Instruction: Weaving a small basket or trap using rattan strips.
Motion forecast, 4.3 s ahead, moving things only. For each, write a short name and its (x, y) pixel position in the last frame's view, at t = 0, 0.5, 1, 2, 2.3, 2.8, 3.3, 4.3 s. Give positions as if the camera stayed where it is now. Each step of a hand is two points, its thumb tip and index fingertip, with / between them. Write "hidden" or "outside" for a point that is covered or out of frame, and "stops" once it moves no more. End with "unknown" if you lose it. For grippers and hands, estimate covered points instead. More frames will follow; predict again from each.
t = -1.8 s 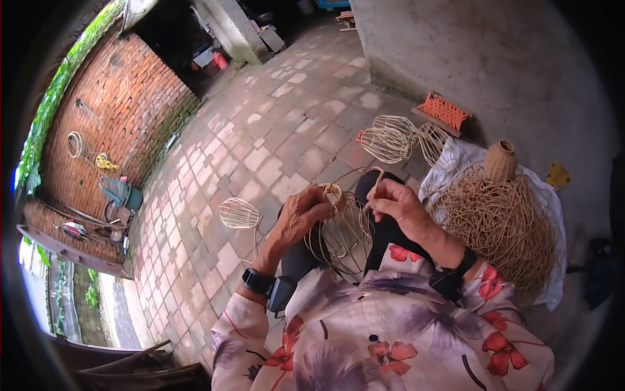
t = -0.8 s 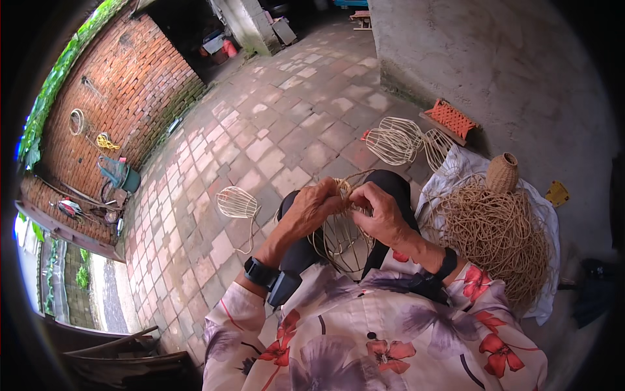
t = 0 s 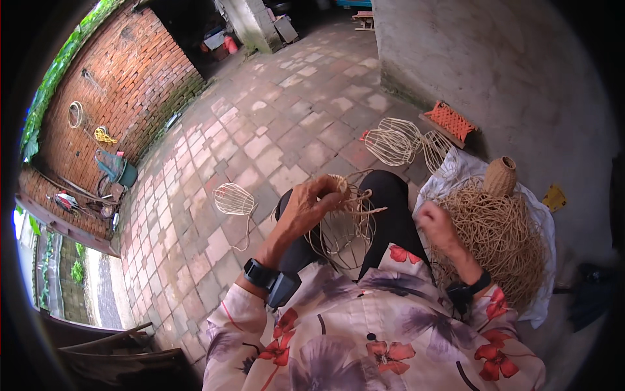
partly woven rattan basket frame: (342, 223) (340, 223) (323, 184) (296, 175) (293, 177) (329, 213) (338, 226) (340, 225)
long twisted rattan strand: (371, 210) (360, 212) (396, 195) (369, 209) (393, 194) (396, 237) (356, 252) (356, 226)
left hand: (341, 197)/(340, 196) (338, 203)/(333, 197) (273, 160)/(273, 163) (239, 147)/(242, 151) (236, 150)/(239, 153) (313, 173)/(311, 171) (330, 194)/(328, 190) (337, 196)/(333, 193)
right hand: (419, 216)/(420, 218) (365, 229)/(374, 221) (441, 208)/(450, 216) (378, 208)/(375, 201) (474, 216)/(475, 223) (463, 204)/(464, 203) (357, 255)/(350, 253) (365, 236)/(359, 232)

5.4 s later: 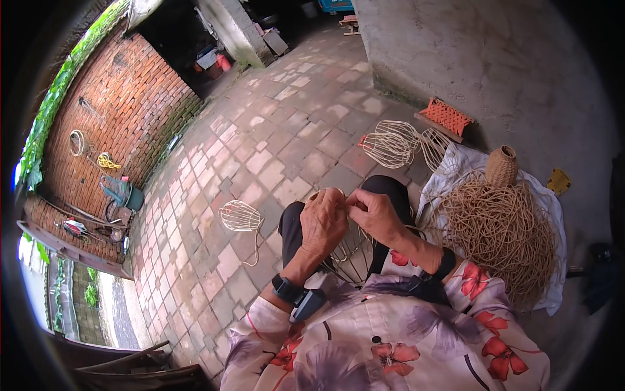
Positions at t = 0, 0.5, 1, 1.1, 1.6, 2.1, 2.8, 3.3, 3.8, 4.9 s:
partly woven rattan basket frame: (348, 239) (339, 236) (338, 236) (337, 237) (336, 233) (335, 239) (339, 236) (337, 231) (337, 231) (334, 236)
long twisted rattan strand: (348, 206) (344, 205) (349, 207) (346, 206) (316, 187) (257, 215) (443, 101) (454, 156) (370, 170) (374, 199)
left hand: (338, 209)/(337, 201) (331, 204)/(335, 201) (332, 202)/(337, 199) (336, 202)/(339, 200) (302, 171)/(297, 167) (178, 217)/(178, 214) (323, 204)/(343, 193) (319, 184)/(318, 182) (327, 182)/(325, 179) (349, 203)/(351, 200)
right hand: (347, 209)/(348, 207) (346, 206)/(349, 207) (351, 211)/(358, 211) (350, 211)/(357, 210) (349, 195)/(347, 190) (325, 205)/(333, 204) (513, 49)/(502, 43) (546, 118)/(543, 116) (502, 153)/(504, 153) (351, 236)/(356, 232)

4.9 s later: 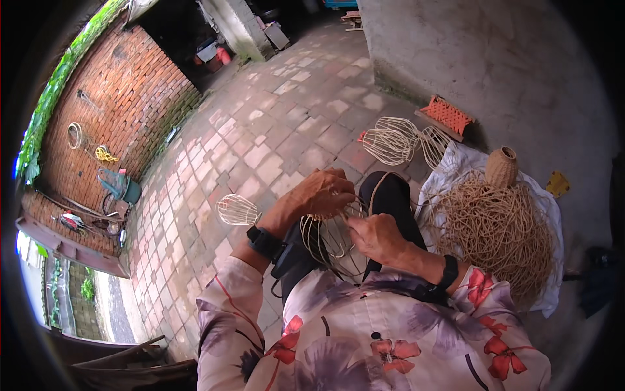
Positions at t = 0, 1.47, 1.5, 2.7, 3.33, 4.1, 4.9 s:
partly woven rattan basket frame: (332, 233) (348, 234) stops
long twisted rattan strand: (373, 195) (382, 183) (381, 182) (335, 227) (343, 221) (360, 211) (359, 210)
left hand: (348, 199)/(350, 196) (350, 277)/(340, 263) (350, 276)/(339, 263) (328, 239)/(321, 234) (341, 244)/(333, 237) (341, 255)/(341, 253) (340, 261)/(339, 247)
right hand: (349, 233)/(354, 229) (360, 215)/(363, 211) (356, 214)/(359, 210) (332, 205)/(335, 198) (342, 203)/(339, 186) (370, 251)/(361, 251) (363, 263)/(359, 261)

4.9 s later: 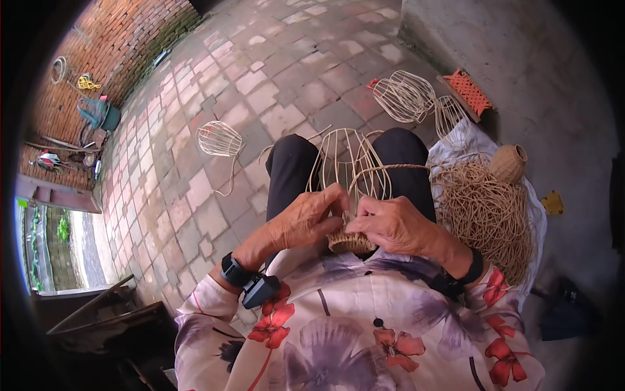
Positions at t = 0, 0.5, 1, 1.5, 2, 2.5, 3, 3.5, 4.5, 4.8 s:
long twisted rattan strand: (373, 169) (361, 223) (359, 214) (350, 196) (360, 189) (365, 190) (376, 186) (370, 189) (340, 206) (335, 205)
left hand: (338, 223)/(341, 208) (341, 235)/(337, 220) (349, 250)/(350, 224) (327, 203)/(336, 186) (345, 200)/(357, 168) (312, 206)/(309, 202) (321, 227)/(320, 222) (315, 219)/(318, 217) (314, 225)/(316, 225) (303, 221)/(309, 224)
right hand: (367, 233)/(362, 230) (369, 222)/(375, 215) (362, 215)/(373, 207) (361, 188)/(370, 181) (368, 192)/(374, 186) (366, 234)/(356, 229) (365, 220)/(354, 216) (353, 241)/(353, 223) (376, 208)/(368, 206) (378, 205)/(372, 202)

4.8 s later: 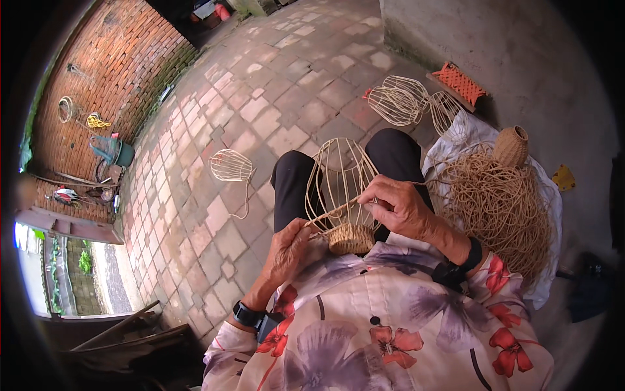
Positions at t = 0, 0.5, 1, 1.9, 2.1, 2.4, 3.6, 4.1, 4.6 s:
partly woven rattan basket frame: (344, 196) (346, 195) (343, 196) (321, 200) (326, 207) (324, 207) (355, 176) (342, 181) (342, 182)
long twisted rattan strand: (334, 210) (330, 204) (323, 209) (295, 174) (310, 183) (311, 185) (339, 190) (332, 198) (335, 193)
left hand: (308, 229)/(315, 232) (297, 217)/(306, 222) (296, 220)/(306, 225) (273, 158)/(280, 160) (288, 148)/(295, 152) (289, 147)/(295, 152) (321, 204)/(324, 206) (316, 225)/(310, 233) (315, 225)/(312, 230)
right hand: (373, 205)/(367, 202) (370, 216)/(360, 214) (370, 214)/(351, 214) (334, 195)/(344, 191) (347, 216)/(346, 212) (349, 220)/(343, 215) (371, 161)/(365, 158) (375, 212)/(366, 205) (371, 229)/(357, 222)

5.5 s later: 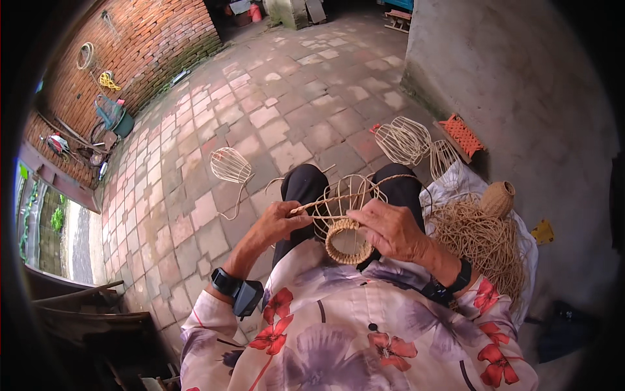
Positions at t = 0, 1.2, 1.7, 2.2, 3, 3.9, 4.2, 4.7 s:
long twisted rattan strand: (334, 199) (363, 193) (275, 209) (286, 198) (293, 180) (296, 209) (332, 192) (258, 209)
left hand: (311, 218)/(305, 221) (334, 213)/(331, 179) (213, 234)/(209, 231) (310, 230)/(311, 226) (335, 205)/(332, 190) (261, 228)/(254, 213) (325, 202)/(324, 193) (192, 243)/(189, 247)
right hand: (365, 233)/(355, 210) (367, 236)/(361, 220) (370, 233)/(362, 219) (348, 193)/(350, 183) (370, 204)/(368, 202) (375, 181)/(372, 178) stops

